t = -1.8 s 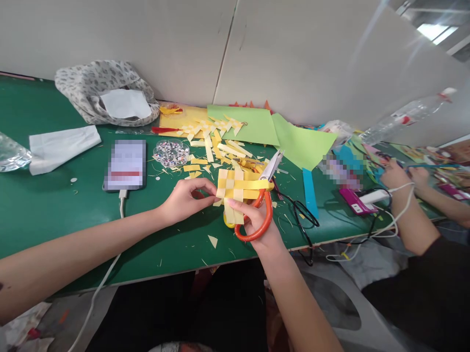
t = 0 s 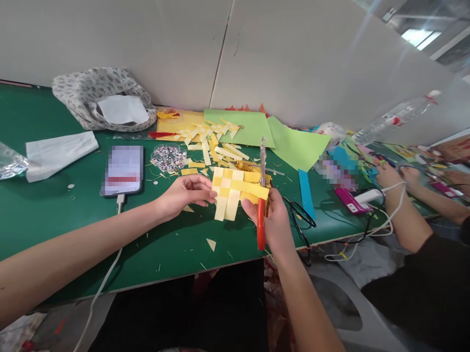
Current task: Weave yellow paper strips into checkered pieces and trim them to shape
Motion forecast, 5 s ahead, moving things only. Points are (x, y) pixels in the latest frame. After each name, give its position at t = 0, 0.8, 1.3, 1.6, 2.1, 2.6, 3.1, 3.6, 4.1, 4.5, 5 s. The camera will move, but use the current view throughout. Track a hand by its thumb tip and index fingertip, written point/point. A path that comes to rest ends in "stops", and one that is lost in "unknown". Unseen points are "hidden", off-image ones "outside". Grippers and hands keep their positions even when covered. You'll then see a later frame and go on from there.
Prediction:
red and yellow handled scissors: (262, 194) (252, 203) (282, 202) (242, 215) (235, 211) (234, 208) (230, 206) stops
yellow checkered woven paper piece: (234, 190) (226, 200) (208, 163) (198, 157) (196, 166) (197, 167) (201, 171) stops
left hand: (216, 194)/(211, 189) (219, 199)/(220, 198) (210, 178)/(208, 173) (201, 171)/(201, 169) (209, 184)/(209, 177) (209, 186)/(211, 180) (212, 188)/(214, 185) (211, 187)/(213, 182) stops
right hand: (242, 200)/(253, 188) (239, 212)/(253, 189) (260, 204)/(268, 194) (225, 226)/(248, 208) (221, 220)/(244, 205) (221, 218)/(243, 203) (218, 213)/(238, 199) (215, 212)/(237, 199) (213, 210)/(233, 200) (212, 210)/(233, 204) (212, 209)/(234, 211)

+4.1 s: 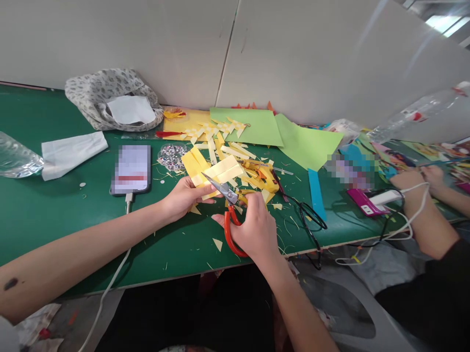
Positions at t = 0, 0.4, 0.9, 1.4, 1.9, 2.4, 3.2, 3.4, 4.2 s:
red and yellow handled scissors: (234, 204) (234, 204) (234, 205) (235, 204) (235, 204) (236, 203) (265, 191) (261, 181) (268, 182)
yellow checkered woven paper piece: (208, 171) (207, 171) (207, 172) (207, 172) (207, 172) (208, 172) (204, 176) (209, 181) (211, 185)
short pale yellow paper strip: hidden hidden hidden hidden hidden hidden hidden (237, 176) (232, 195)
left hand: (218, 187)/(220, 181) (218, 187)/(220, 181) (219, 186)/(221, 179) (218, 186)/(220, 182) (218, 186)/(220, 182) (219, 185)/(221, 180) (212, 178)/(209, 168) (218, 184)/(215, 174) (219, 188)/(216, 178)
right hand: (220, 211)/(241, 201) (219, 211)/(240, 205) (219, 210)/(241, 212) (220, 210)/(242, 214) (221, 210)/(244, 213) (221, 211)/(244, 213) (249, 195)/(257, 201) (238, 189)/(250, 183) (243, 184)/(256, 185)

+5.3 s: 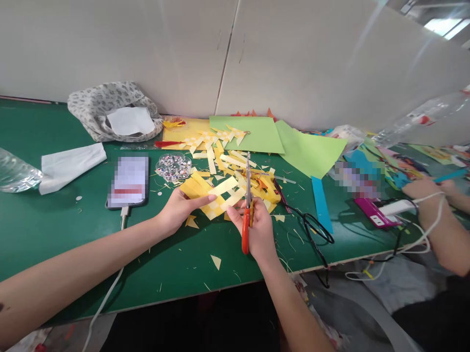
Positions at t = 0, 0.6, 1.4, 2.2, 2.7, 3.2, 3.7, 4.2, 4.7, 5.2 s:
red and yellow handled scissors: (248, 203) (269, 208) (255, 192) (264, 180) (240, 187) (247, 211) (231, 206) stops
yellow checkered woven paper piece: (208, 195) (213, 197) (212, 172) (207, 169) (196, 162) (195, 164) (201, 163) (204, 162) stops
short pale yellow paper strip: hidden hidden (238, 189) (249, 165) (228, 187) hidden hidden hidden hidden hidden
left hand: (216, 197)/(215, 189) (221, 207)/(220, 194) (207, 183)/(208, 179) (211, 187)/(209, 186) (203, 182)/(196, 178) (203, 180)/(195, 178) (206, 185)/(204, 178) (208, 188)/(206, 178) (208, 188)/(206, 177) (209, 188)/(206, 181)
right hand: (227, 211)/(242, 207) (239, 207)/(255, 208) (225, 200)/(243, 196) (240, 181)/(244, 177) (227, 192)/(244, 181) (238, 218)/(253, 208) (219, 216)/(235, 202) (220, 216)/(235, 200) (219, 217)/(236, 201) (223, 215)/(236, 206)

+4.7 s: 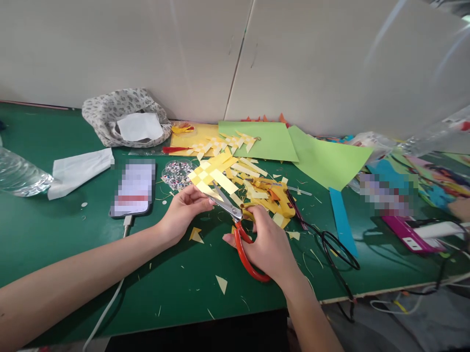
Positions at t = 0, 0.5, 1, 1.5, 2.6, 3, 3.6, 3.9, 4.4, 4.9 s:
left hand: (215, 202)/(213, 189) (216, 201)/(212, 193) (216, 202)/(213, 194) (216, 203)/(214, 192) (212, 195)/(209, 196) (213, 197)/(210, 197) (215, 198)/(210, 201) (214, 196)/(211, 198) (214, 198)/(211, 201) (215, 199)/(211, 202)
right hand: (225, 233)/(244, 215) (230, 231)/(244, 221) (229, 233)/(249, 232) (230, 234)/(247, 233) stops

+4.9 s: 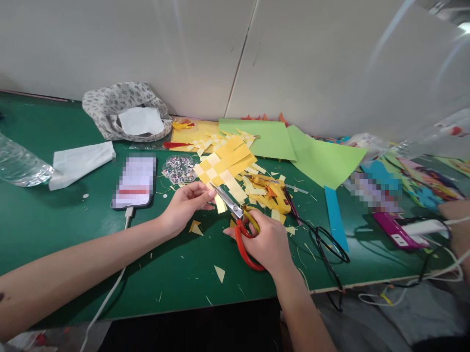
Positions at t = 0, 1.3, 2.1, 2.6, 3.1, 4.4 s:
yellow checkered woven paper piece: (222, 167) (226, 171) (219, 165) (218, 165) (215, 163) (226, 177)

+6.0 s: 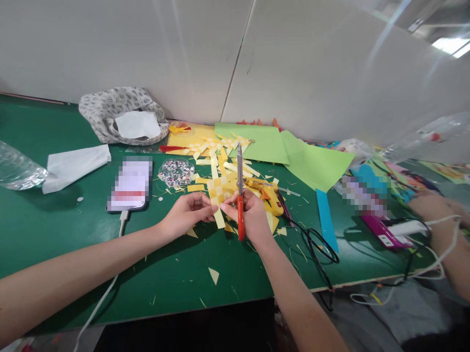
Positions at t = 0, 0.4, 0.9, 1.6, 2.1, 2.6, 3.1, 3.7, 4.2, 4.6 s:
red and yellow handled scissors: (241, 195) (250, 195) (238, 200) (231, 203) (227, 206) (254, 195) (248, 198) (260, 194) (244, 198) (230, 204)
yellow checkered woven paper piece: (223, 192) (216, 176) (213, 175) (202, 179) (197, 178) (219, 188) (217, 190) (215, 192) (206, 184) (203, 184)
left hand: (220, 208)/(212, 210) (212, 196)/(206, 199) (209, 193)/(205, 196) (210, 195)/(205, 189) (205, 190)/(197, 186) (220, 217)/(222, 200) (219, 226)/(224, 196) (215, 203)/(216, 196) (202, 185)/(204, 179) (201, 186)/(204, 185)
right hand: (218, 206)/(232, 200) (227, 201)/(239, 202) (217, 212)/(228, 204) (220, 213)/(234, 208) (220, 213)/(232, 209) (229, 202)/(241, 200) (224, 209)/(237, 203) (234, 199)/(247, 196) (229, 204)/(243, 199) (224, 208)/(236, 197)

